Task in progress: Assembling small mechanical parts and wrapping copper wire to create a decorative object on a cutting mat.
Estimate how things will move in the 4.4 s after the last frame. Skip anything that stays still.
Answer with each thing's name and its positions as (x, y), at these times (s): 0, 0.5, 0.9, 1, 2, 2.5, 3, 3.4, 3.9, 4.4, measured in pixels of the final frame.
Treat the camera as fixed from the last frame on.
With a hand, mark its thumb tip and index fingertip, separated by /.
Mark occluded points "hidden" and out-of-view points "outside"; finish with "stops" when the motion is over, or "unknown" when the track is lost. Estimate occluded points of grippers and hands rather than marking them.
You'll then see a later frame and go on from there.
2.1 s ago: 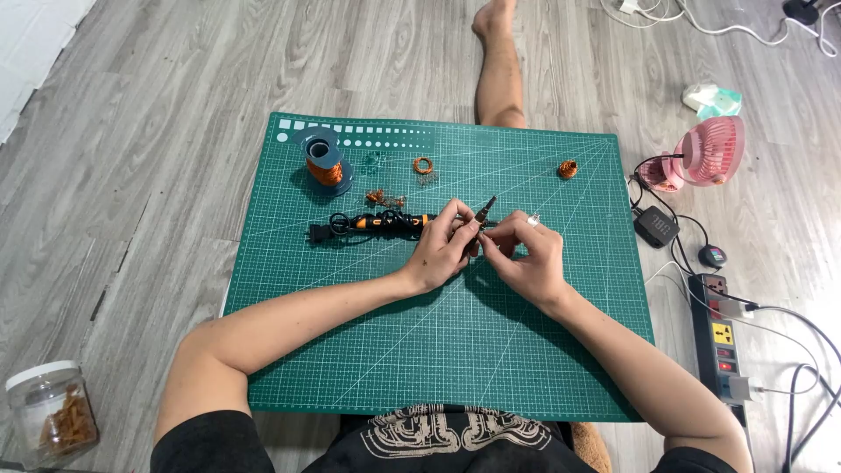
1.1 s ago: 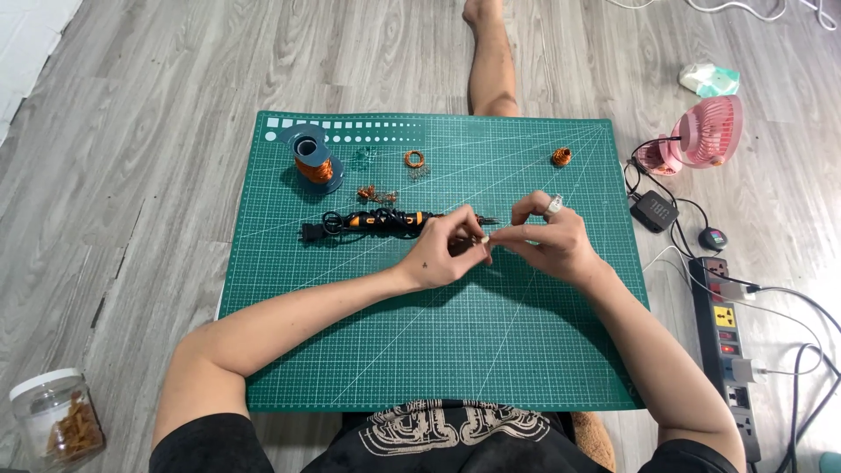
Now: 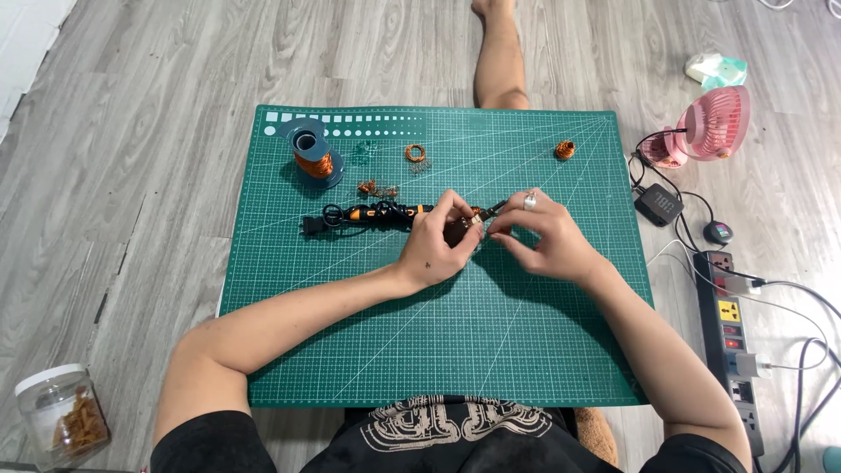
brown-handled precision screwdriver: (472, 223) (478, 233) (476, 253) (481, 255) (467, 210) (464, 200) (465, 201) (466, 204) (467, 205) (462, 194)
black and orange soldering iron with bundled cord: (388, 214) (401, 209) (401, 212) (400, 212) (395, 211) (393, 208) (393, 208) (394, 207) (403, 196) (397, 188)
left hand: (478, 225)/(470, 219) (482, 237)/(475, 229) (482, 263)/(482, 250) (487, 267)/(483, 247) (472, 214)/(468, 206) (470, 204)/(466, 197) (469, 205)/(467, 198) (471, 209)/(467, 201) (471, 210)/(467, 204) (463, 197)/(462, 195)
right hand: (493, 234)/(493, 234) (492, 224)/(494, 232) (485, 239)/(490, 247) (490, 243)/(492, 244) (496, 224)/(494, 219) (498, 221)/(491, 219) (506, 215)/(502, 213) (501, 218)/(506, 217) (505, 200)/(514, 213) (512, 194)/(516, 206)

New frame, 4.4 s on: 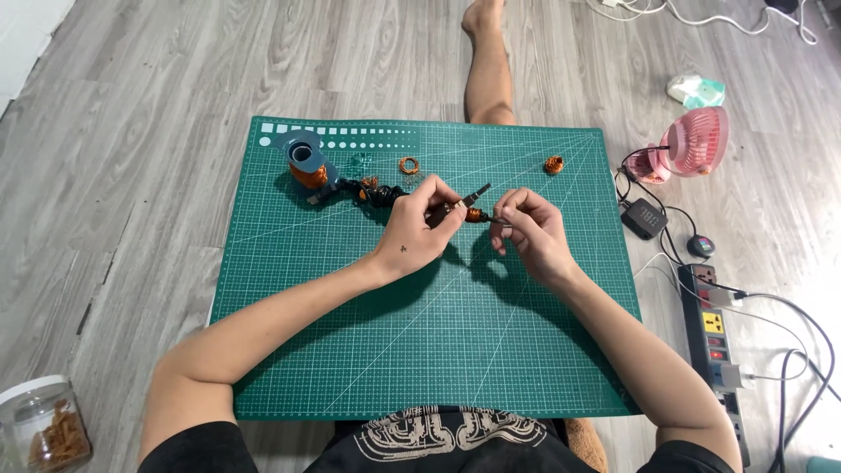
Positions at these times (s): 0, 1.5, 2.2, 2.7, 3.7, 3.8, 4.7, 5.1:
right hand: (506, 205)/(510, 218) (518, 201)/(528, 193) (498, 217)/(492, 208) (494, 238)/(488, 217) (499, 225)/(510, 210) (498, 225)/(505, 213) (491, 249)/(509, 253) (504, 222)/(519, 233)

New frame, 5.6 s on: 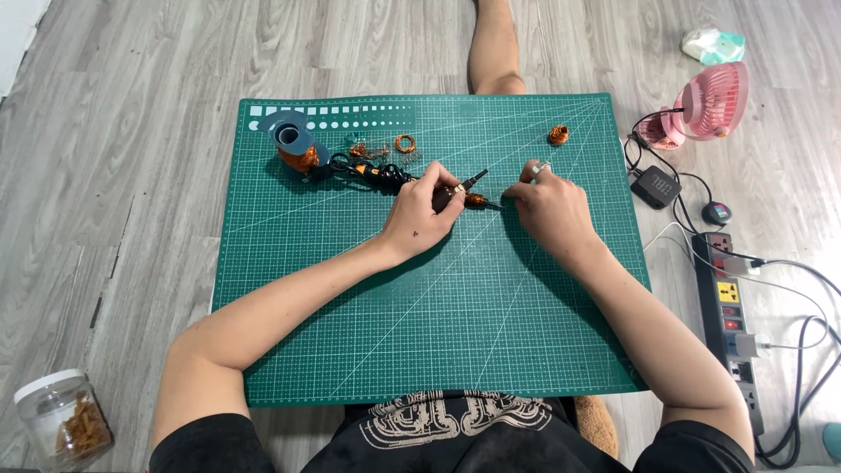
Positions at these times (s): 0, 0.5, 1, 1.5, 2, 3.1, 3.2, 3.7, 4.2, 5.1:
brown-handled precision screwdriver: (456, 191) (455, 188) (459, 193) (473, 219) stops
black smartphone: hidden hidden hidden hidden hidden (654, 285) (679, 289) (705, 318) (828, 260) (541, 187)
left hand: (460, 194)/(454, 189) (460, 193)/(454, 187) (467, 194)/(460, 191) (487, 218)/(476, 218) (480, 219)/(471, 220) (479, 220)/(473, 219) (481, 220)/(473, 219) (475, 222)/(476, 217) (479, 222)/(480, 216) (497, 258)/(490, 192)
right hand: (524, 195)/(514, 196) (523, 195)/(506, 194) (570, 168)/(569, 144) (628, 300)/(662, 274) (636, 287)/(650, 270) (650, 313)/(670, 307) (661, 318)/(671, 310) (772, 342)/(715, 286) outside (574, 202)/(512, 179)

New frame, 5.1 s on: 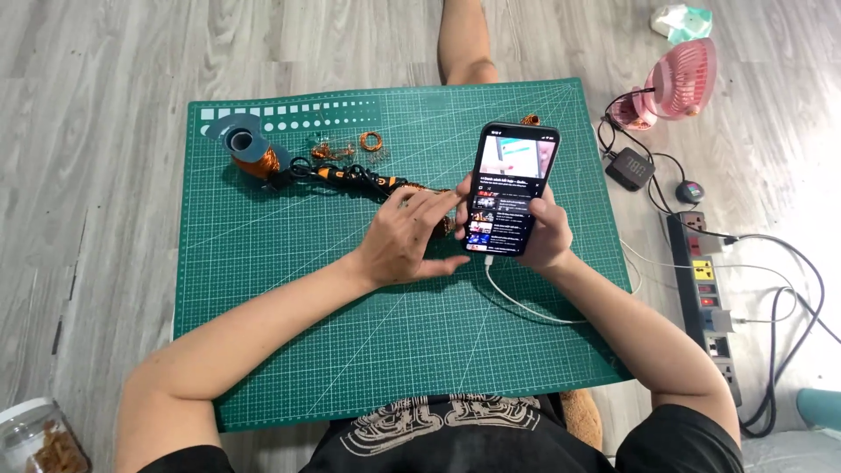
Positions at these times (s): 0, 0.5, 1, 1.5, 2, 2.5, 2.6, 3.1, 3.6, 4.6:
black smartphone: (510, 189) (508, 190) (511, 193) (514, 193) (515, 193) (516, 193) (519, 191) (725, 235) hidden hidden
left hand: (470, 260)/(459, 193) (467, 254)/(465, 198) (468, 253)/(464, 199) (459, 233)/(460, 191) (457, 234)/(453, 222) (456, 231)/(452, 222) stops
right hand: (544, 204)/(480, 181) (533, 216)/(479, 187) (539, 215)/(473, 188) (543, 216)/(486, 183) (543, 214)/(489, 183) (546, 213)/(492, 173) (549, 211)/(495, 173) (743, 222)/(717, 207) (630, 276)/(621, 284) (609, 259)/(616, 258)

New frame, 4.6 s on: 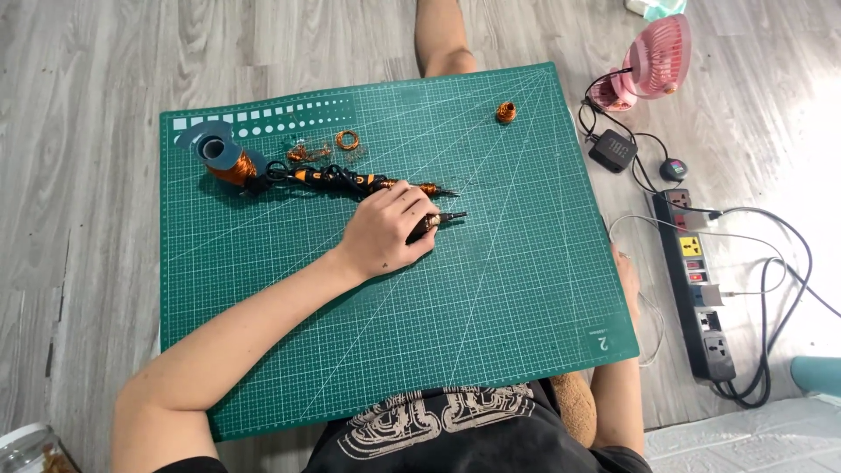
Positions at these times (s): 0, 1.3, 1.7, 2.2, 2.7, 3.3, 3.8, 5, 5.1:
brown-handled precision screwdriver: (430, 222) (433, 218) (435, 217) (435, 218) (436, 219) (437, 218) (435, 217) (419, 212) (415, 206)
black smartphone: hidden (655, 226) (657, 223) (664, 221) (668, 224) (659, 226) (610, 252) hidden hidden
left hand: (435, 220)/(432, 214) (443, 217)/(438, 211) (444, 216)/(439, 210) (445, 217)/(441, 211) (446, 217)/(441, 211) (446, 217)/(442, 211) (444, 218)/(437, 210) (426, 222)/(421, 208) (422, 219)/(416, 200)
right hand: (597, 242)/(605, 241) (640, 240)/(668, 211) (651, 234)/(676, 207) (661, 234)/(688, 201) (680, 242)/(690, 197) (683, 243)/(678, 198) (655, 223)/(615, 231) (728, 226)/(735, 214) (697, 194)/(715, 179)

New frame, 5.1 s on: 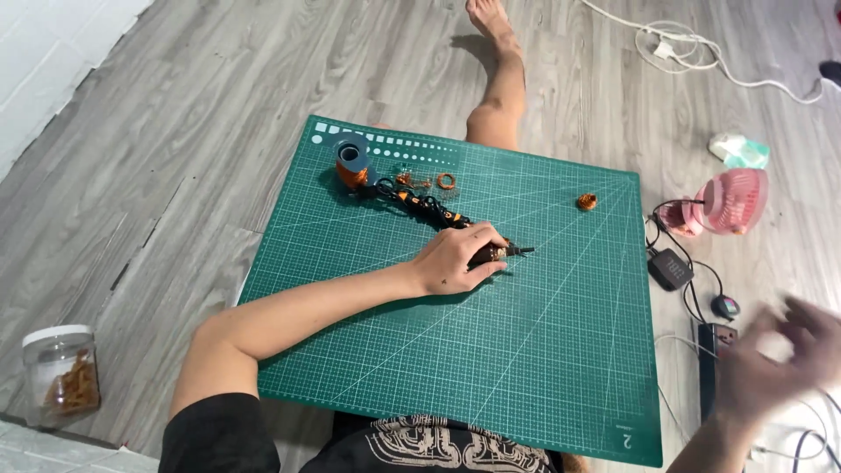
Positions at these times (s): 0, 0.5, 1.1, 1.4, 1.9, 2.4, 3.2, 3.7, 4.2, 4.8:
brown-handled precision screwdriver: (497, 252) (485, 251) (481, 242) (481, 239) (480, 233) (482, 230) (488, 254) (494, 272) (497, 275) (489, 232)
left hand: (500, 265)/(500, 247) (497, 257)/(495, 250) (491, 248)/(490, 232) (489, 241)/(485, 235) (488, 236)/(484, 235) (491, 234)/(488, 235) (498, 257)/(496, 256) (499, 281)/(502, 256) (503, 281)/(502, 274) (496, 241)/(494, 235)
right hand: (770, 311)/(791, 300) (506, 261)/(505, 234) (509, 270)/(495, 259) (514, 276)/(498, 269) (517, 272)/(502, 270) (500, 273)/(501, 255) (524, 254)/(504, 256) (513, 263)/(514, 267) (513, 255)/(514, 251) (680, 339)/(761, 290)

